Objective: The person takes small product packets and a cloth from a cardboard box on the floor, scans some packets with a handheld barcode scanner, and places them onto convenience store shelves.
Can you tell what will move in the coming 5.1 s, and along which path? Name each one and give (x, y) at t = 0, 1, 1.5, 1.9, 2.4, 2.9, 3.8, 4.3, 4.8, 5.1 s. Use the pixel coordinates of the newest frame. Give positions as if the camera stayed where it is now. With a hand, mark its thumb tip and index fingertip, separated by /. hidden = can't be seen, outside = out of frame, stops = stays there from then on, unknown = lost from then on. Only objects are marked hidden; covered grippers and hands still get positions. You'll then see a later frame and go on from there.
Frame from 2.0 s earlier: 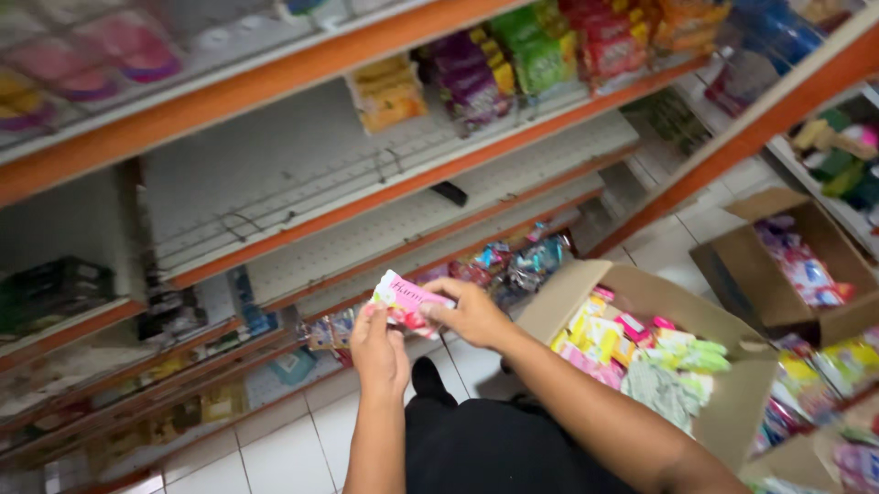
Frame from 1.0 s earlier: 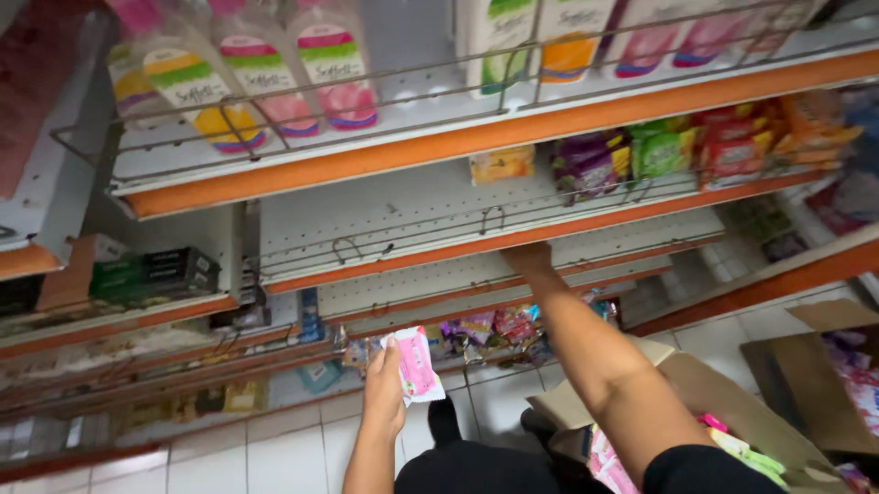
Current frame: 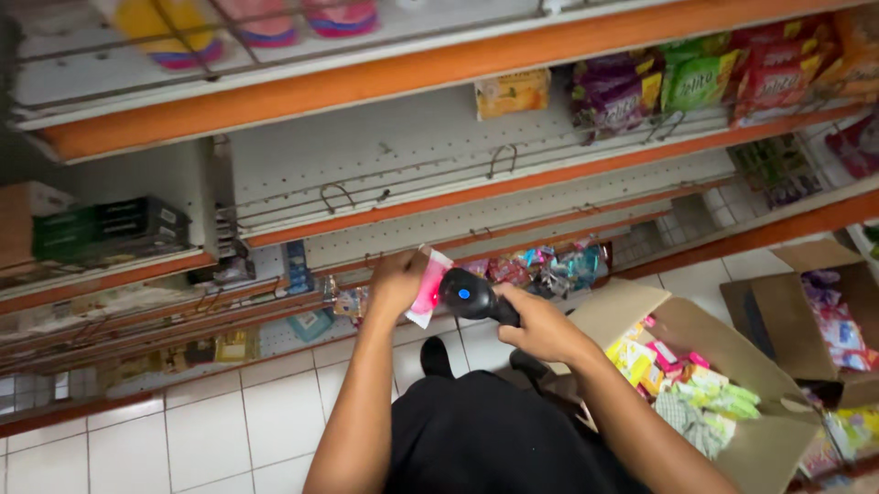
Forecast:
pink soap packet: (430, 285) (371, 292) (379, 251) (386, 155) hidden hidden hidden hidden hidden hidden
black handheld barcode scanner: (474, 298) hidden hidden hidden (492, 188) stops
green and white checked cloth: (691, 420) (691, 420) (691, 420) (691, 420) (691, 420) (691, 420) (691, 420) (676, 436) outside outside
left hand: (423, 253)/(419, 264) (321, 265)/(372, 249) (343, 230)/(380, 210) (342, 135)/(389, 113) (419, 117)/(402, 113) (415, 126)/(401, 125) (435, 163)/(431, 166) (610, 413)/(605, 403) (617, 416)/(618, 408) (615, 416)/(617, 410)
right hand: (502, 333)/(491, 295) (482, 185)/(485, 164) (481, 191)/(489, 174) (425, 208)/(411, 126) outside (423, 10)/outside (651, 413)/(649, 416) (623, 433)/(629, 438) outside outside

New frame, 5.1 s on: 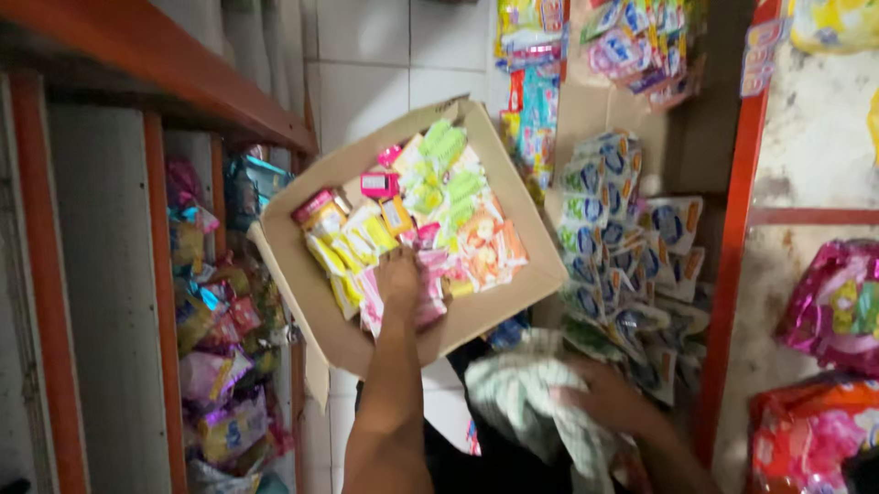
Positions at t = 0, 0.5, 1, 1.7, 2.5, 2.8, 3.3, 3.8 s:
green and white checked cloth: (536, 405) (477, 393) (491, 351) (376, 376) (365, 413) (326, 424) (431, 347) (395, 261)
pink soap packet: hidden hidden (444, 421) (362, 463) (301, 462) outside outside outside
left hand: (414, 257)/(410, 249) (474, 368)/(466, 346) (442, 436)/(440, 402) (377, 466)/(370, 404) (264, 480)/(280, 444) outside/(228, 455) outside outside
right hand: (558, 392)/(545, 363) (488, 381)/(501, 337) (499, 323)/(476, 312) (327, 394)/(360, 355) (325, 470)/(323, 434) outside/(264, 475) (412, 353)/(415, 314) (260, 456)/(257, 430)

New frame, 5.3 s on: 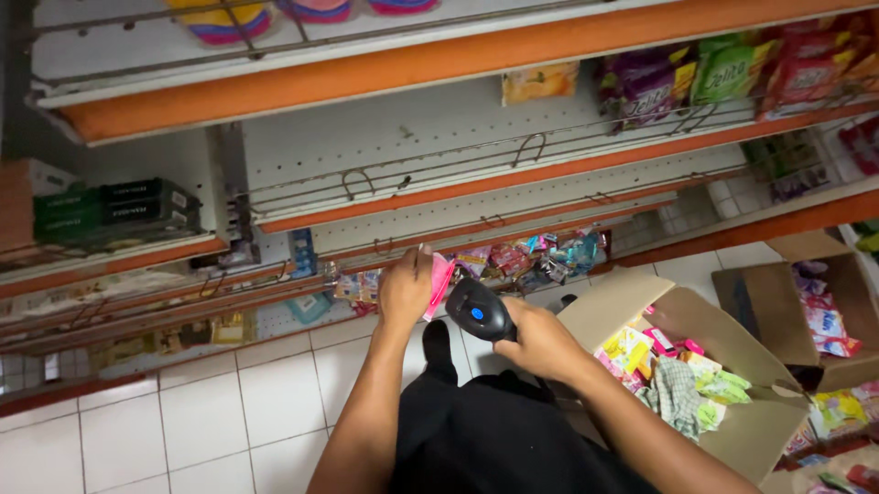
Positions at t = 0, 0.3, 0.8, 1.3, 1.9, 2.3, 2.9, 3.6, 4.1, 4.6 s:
black handheld barcode scanner: (481, 312) (478, 292) hidden hidden hidden (467, 192) stops
green and white checked cloth: (676, 394) (676, 394) (676, 394) (676, 394) (676, 394) (676, 394) (676, 394) (676, 394) (664, 417) outside
pink soap packet: (438, 284) (426, 283) (374, 282) (406, 262) (421, 161) (386, 22) hidden hidden hidden hidden
left hand: (428, 250)/(426, 256) (415, 258)/(414, 256) (324, 257)/(379, 243) (381, 246)/(392, 238) (401, 177)/(395, 150) (375, 222)/(370, 202) (359, 244)/(361, 231) (519, 333)/(516, 335) (623, 432)/(617, 429) (595, 417)/(600, 398)
right hand: (498, 344)/(487, 304) (495, 323)/(495, 286) (472, 176)/(476, 155) (475, 175)/(478, 156) (432, 201)/(444, 171) (404, 24)/outside (417, 43)/(421, 26) (620, 379)/(620, 372) (634, 434)/(645, 428) outside

